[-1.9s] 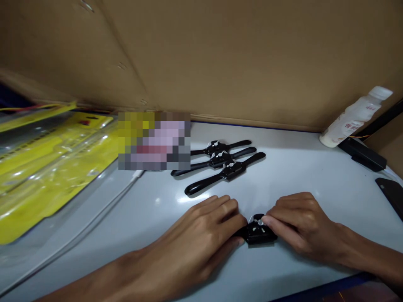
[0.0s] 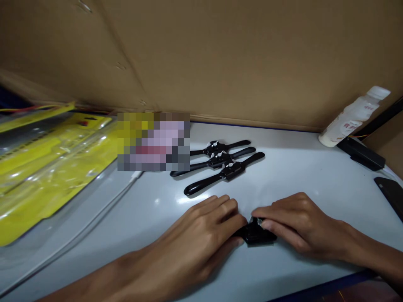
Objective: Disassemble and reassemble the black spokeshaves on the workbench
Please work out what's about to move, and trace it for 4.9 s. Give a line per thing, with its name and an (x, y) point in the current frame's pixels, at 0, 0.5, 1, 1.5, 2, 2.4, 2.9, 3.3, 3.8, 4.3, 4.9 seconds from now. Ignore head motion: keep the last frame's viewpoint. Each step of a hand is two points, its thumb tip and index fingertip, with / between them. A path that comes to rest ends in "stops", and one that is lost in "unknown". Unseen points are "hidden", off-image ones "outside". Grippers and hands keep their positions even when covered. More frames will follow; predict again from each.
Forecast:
black spokeshave: (259, 232) (260, 231) (259, 230) (259, 230) (259, 231) (257, 230) (256, 230) (258, 230) (258, 230) (254, 232) (312, 165)
left hand: (237, 229)/(245, 234) (238, 230)/(247, 234) (237, 229)/(243, 237) (238, 230)/(236, 242) (238, 230)/(238, 239) (237, 230)/(252, 223) (237, 230)/(250, 225) (236, 232)/(251, 225) (236, 229)/(252, 224) (221, 192)/(229, 180) (209, 187)/(222, 185)
right hand: (264, 220)/(261, 226) (269, 218)/(278, 232) (287, 228)/(281, 235) (300, 226)/(283, 240) (280, 236)/(276, 228) (271, 230)/(250, 215) (264, 228)/(252, 220) (258, 230)/(256, 223) (255, 233)/(258, 223) (250, 259)/(246, 225) (307, 168)/(301, 162)

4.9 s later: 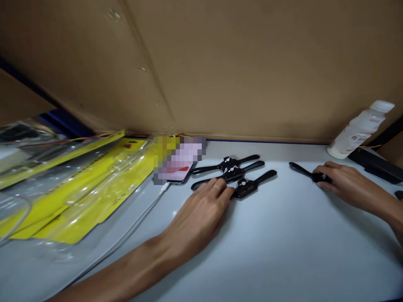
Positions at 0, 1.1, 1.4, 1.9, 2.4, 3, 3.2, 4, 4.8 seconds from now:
black spokeshave: (321, 178) (305, 165) stops
black spokeshave: (246, 189) (266, 222) (266, 223) (265, 220) (265, 220) (260, 218) (260, 220) (264, 220) (265, 218)
black spokeshave blade cap: (246, 185) (265, 218) (265, 217) (265, 216) (264, 215) (261, 215) (260, 216) (264, 216) hidden
left hand: (222, 200)/(234, 198) (254, 229)/(259, 211) (252, 229)/(260, 211) (251, 225)/(260, 209) (248, 224)/(258, 210) (247, 220)/(259, 207) (247, 221)/(258, 208) (249, 227)/(258, 207) (253, 227)/(259, 205)
right hand: (317, 180)/(311, 175) (269, 217)/(257, 220) (263, 212)/(268, 223) (261, 218)/(271, 226) (262, 205)/(269, 212) (259, 205)/(263, 214) (258, 210)/(273, 217) (262, 204)/(278, 214) (270, 218)/(259, 216)

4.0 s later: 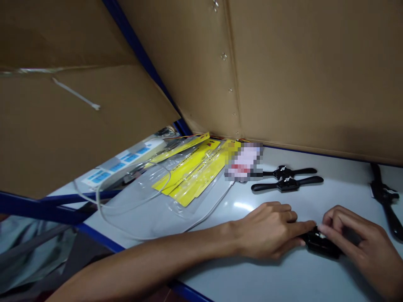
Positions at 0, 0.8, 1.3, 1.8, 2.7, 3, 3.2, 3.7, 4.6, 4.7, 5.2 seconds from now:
left hand: (303, 244)/(313, 226) (307, 246)/(315, 224) (309, 249)/(316, 226) (306, 249)/(311, 228) (305, 243)/(316, 232) (306, 241)/(317, 231) (305, 241)/(316, 233) (306, 240)/(313, 237) (302, 241)/(314, 236) (303, 241)/(313, 236) (301, 240)/(316, 232)
right hand: (322, 226)/(341, 244) (328, 244)/(314, 236) unknown

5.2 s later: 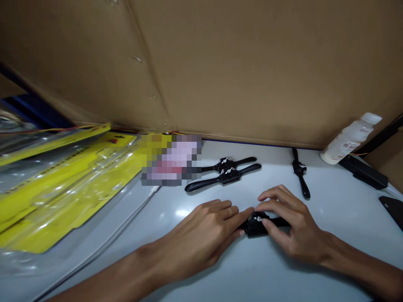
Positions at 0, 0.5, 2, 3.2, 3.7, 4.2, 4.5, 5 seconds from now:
left hand: (242, 228)/(255, 214) (243, 228)/(253, 217) (247, 230)/(248, 219) (244, 234)/(254, 211) (244, 234)/(256, 210) (243, 235)/(255, 211) (241, 231)/(255, 212) (239, 231)/(259, 208)
right hand: (267, 216)/(256, 215) (260, 216)/(260, 221) (258, 209)/(266, 221) (269, 221)/(259, 231) (268, 224)/(257, 235) (268, 222)/(253, 228) (264, 218)/(255, 222) (265, 224)/(258, 218)

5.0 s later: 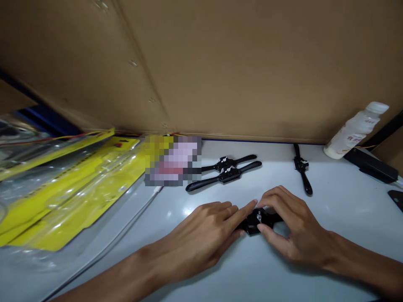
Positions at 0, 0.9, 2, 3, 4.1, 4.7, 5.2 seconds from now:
black spokeshave blade cap: (258, 218) (259, 217) (257, 220) (255, 222) (255, 217) (258, 195) (255, 195)
left hand: (240, 229)/(259, 205) (240, 228)/(260, 210) (241, 228)/(256, 209) (242, 228)/(256, 209) (242, 227)/(257, 208) (240, 226)/(249, 216) (240, 225)/(253, 211)
right hand: (265, 221)/(257, 215) (274, 210)/(261, 208) (259, 222)/(254, 218) (257, 225)/(252, 223) (260, 216)/(257, 225) (268, 192)/(262, 192) (259, 207)/(264, 210)

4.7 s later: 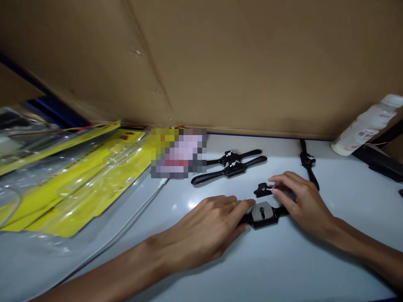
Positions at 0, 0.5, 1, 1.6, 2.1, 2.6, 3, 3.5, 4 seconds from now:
black spokeshave: (307, 160) (307, 160) (309, 161) (330, 187) (274, 221) (266, 223) (262, 226) (262, 217) (260, 216)
black spokeshave: (263, 216) (262, 214) (262, 211) (244, 182) stops
black spokeshave blade cap: (263, 190) (261, 190) (261, 190) (251, 169) stops
steel spokeshave blade: (262, 211) (261, 208) (273, 191) (264, 161) stops
left hand: (246, 220)/(254, 211) (246, 219)/(258, 206) (241, 212)/(254, 204) (227, 189)/(236, 181) (243, 205)/(252, 202) (255, 235)/(258, 220) (253, 231)/(254, 224) (239, 221)/(259, 205) (242, 223)/(263, 206)
right hand: (274, 188)/(268, 187) (264, 202)/(269, 205) (300, 158)/(300, 160) (332, 193)/(321, 187) (276, 234)/(267, 216) (266, 217)/(276, 225) (274, 218)/(269, 223) (264, 214)/(259, 215) (263, 215)/(261, 215)

